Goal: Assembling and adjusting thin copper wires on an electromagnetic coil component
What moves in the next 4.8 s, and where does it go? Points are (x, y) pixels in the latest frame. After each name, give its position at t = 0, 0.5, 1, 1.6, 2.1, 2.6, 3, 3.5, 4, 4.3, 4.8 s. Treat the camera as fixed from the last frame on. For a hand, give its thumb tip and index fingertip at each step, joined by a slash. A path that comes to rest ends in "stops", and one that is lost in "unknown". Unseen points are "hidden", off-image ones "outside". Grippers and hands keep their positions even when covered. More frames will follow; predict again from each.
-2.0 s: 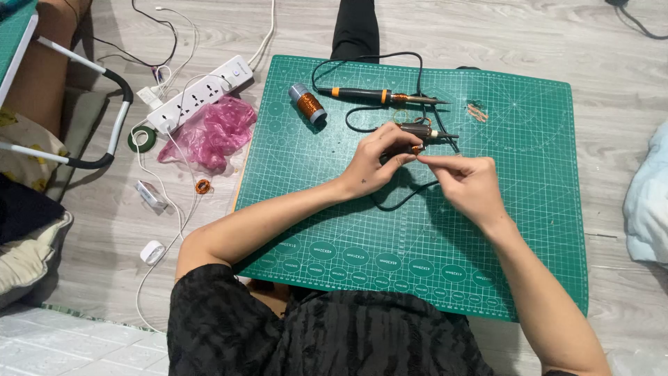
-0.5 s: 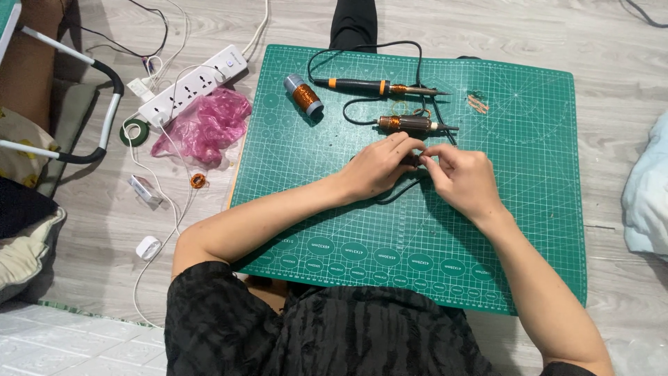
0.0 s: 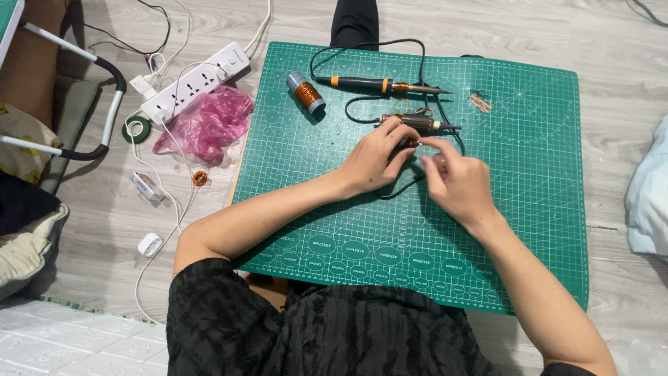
small dark component with copper coil: (407, 143) (404, 140) (400, 134) (408, 159) (409, 165) (402, 154) (403, 141) (403, 140) (408, 165) (412, 171) (404, 162)
left hand: (414, 150)/(420, 137) (411, 147)/(417, 136) (413, 139)/(417, 126) (426, 170)/(429, 158) (424, 177)/(430, 153) (411, 156)/(415, 151) (420, 148)/(421, 136) (420, 149)/(419, 133) (424, 177)/(428, 164) (422, 182)/(427, 167) (416, 168)/(426, 138)
right hand: (430, 157)/(420, 146) (430, 157)/(416, 153) (438, 158)/(416, 153) (429, 158)/(419, 153) (423, 154)/(422, 148) (423, 158)/(417, 159) (427, 154)/(412, 147) (427, 160)/(417, 150) (427, 158)/(423, 155) (432, 149)/(430, 149) (421, 160)/(421, 163)

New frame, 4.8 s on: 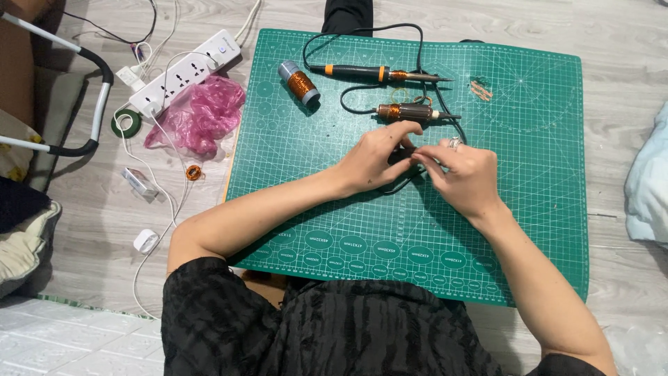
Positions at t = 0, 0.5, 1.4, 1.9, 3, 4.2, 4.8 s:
small dark component with copper coil: (403, 155) (407, 150) (402, 138) (403, 138) (411, 156) (404, 136) (408, 153)
left hand: (415, 160)/(425, 130) (413, 156)/(421, 148) (415, 144)/(420, 131) (419, 147)/(421, 133) (422, 167)/(430, 142) (417, 143)/(420, 131) (416, 163)/(423, 148)
right hand: (420, 152)/(420, 156) (424, 150)/(418, 147) (430, 148)/(414, 145) (428, 151)/(418, 142) (428, 144)/(429, 145) (428, 149)/(418, 141) (427, 144)/(421, 141)

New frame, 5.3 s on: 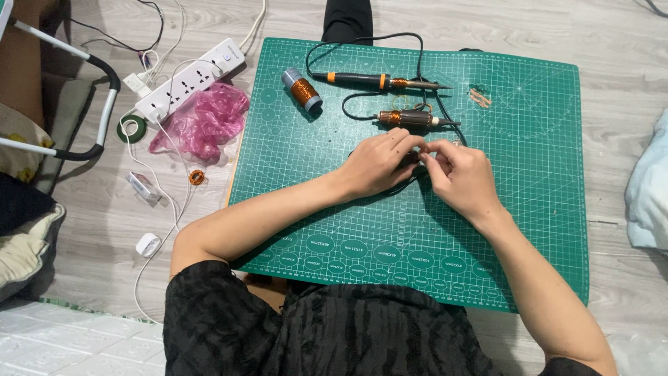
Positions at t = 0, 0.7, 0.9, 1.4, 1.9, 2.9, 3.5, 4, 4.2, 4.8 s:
small dark component with copper coil: (411, 157) (403, 141) (405, 141) (405, 147) (410, 164) (407, 157) (411, 158) (405, 144) (403, 139) (406, 149)
left hand: (414, 164)/(420, 146) (414, 148)/(420, 137) (419, 147)/(422, 136) (420, 155)/(424, 143) (418, 173)/(425, 166) (413, 167)/(418, 154) (417, 169)/(420, 155) (416, 151)/(421, 138) (419, 145)/(422, 132) (419, 156)/(424, 144)

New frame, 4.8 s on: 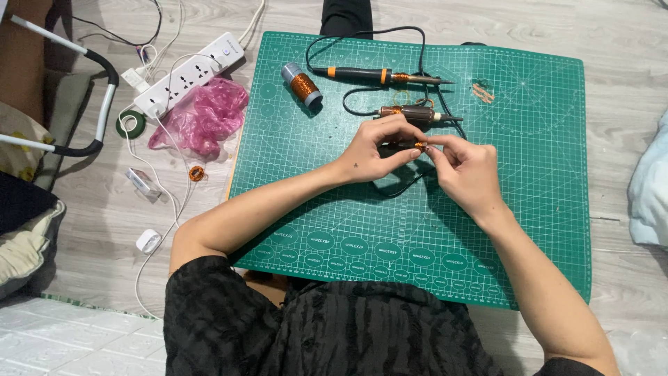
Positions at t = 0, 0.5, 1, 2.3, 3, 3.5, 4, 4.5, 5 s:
small dark component with copper coil: (408, 145) (412, 158) (408, 154) (413, 150) (414, 140) (409, 134) (408, 129) stops
left hand: (421, 152)/(427, 140) (419, 169)/(427, 138) (416, 165)/(418, 148) (422, 158)/(430, 148) (427, 152)/(428, 134) (420, 144)/(425, 125) (417, 138)/(423, 115) (411, 131)/(423, 119) (413, 129)/(423, 112)

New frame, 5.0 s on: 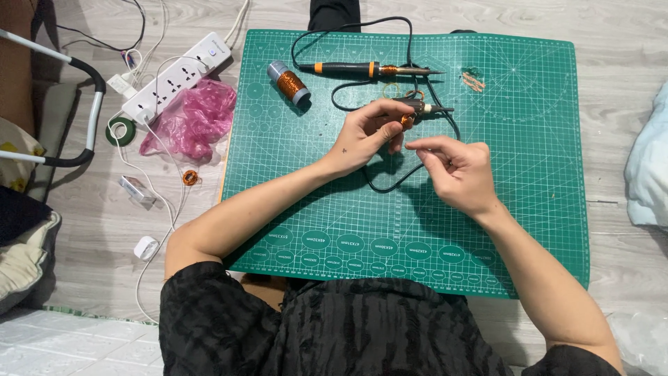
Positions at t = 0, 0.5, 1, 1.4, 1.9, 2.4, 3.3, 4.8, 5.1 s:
small dark component with copper coil: (400, 122) (400, 123) (396, 116) (409, 147) (401, 143) (401, 127) (405, 152) (399, 133) (401, 135)
left hand: (401, 123)/(411, 106) (401, 124)/(411, 108) (393, 112)/(406, 101) (414, 150)/(426, 130) (419, 152)/(424, 139) (407, 128)/(414, 113) (414, 161)/(417, 136) (414, 140)/(413, 125) (412, 140)/(415, 131)
right hand: (421, 149)/(408, 148) (422, 155)/(409, 154) (431, 139)/(417, 136) (437, 130)/(427, 122) (424, 139)/(419, 143) (427, 140)/(414, 138) (424, 135)/(426, 136) (419, 145)/(411, 141) (418, 143)/(413, 137)

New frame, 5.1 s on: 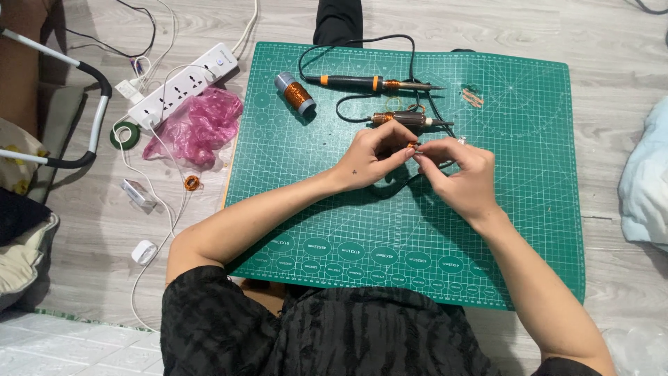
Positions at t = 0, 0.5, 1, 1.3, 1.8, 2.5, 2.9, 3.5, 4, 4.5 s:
left hand: (415, 151)/(418, 143) (412, 152)/(418, 146) (409, 155)/(419, 154) (411, 155)/(419, 150) (410, 150)/(417, 143) (414, 160)/(414, 145) (418, 158)/(419, 147) (420, 156)/(428, 146) (417, 150)/(430, 143) (415, 149)/(431, 139)
right hand: (421, 154)/(416, 149) (421, 152)/(417, 149) (411, 160)/(412, 160) (416, 156)/(416, 157) (413, 152)/(416, 152) (418, 157)/(419, 156) (419, 157)/(421, 150) (419, 155)/(424, 152) (424, 150)/(427, 147) (426, 150)/(430, 144)

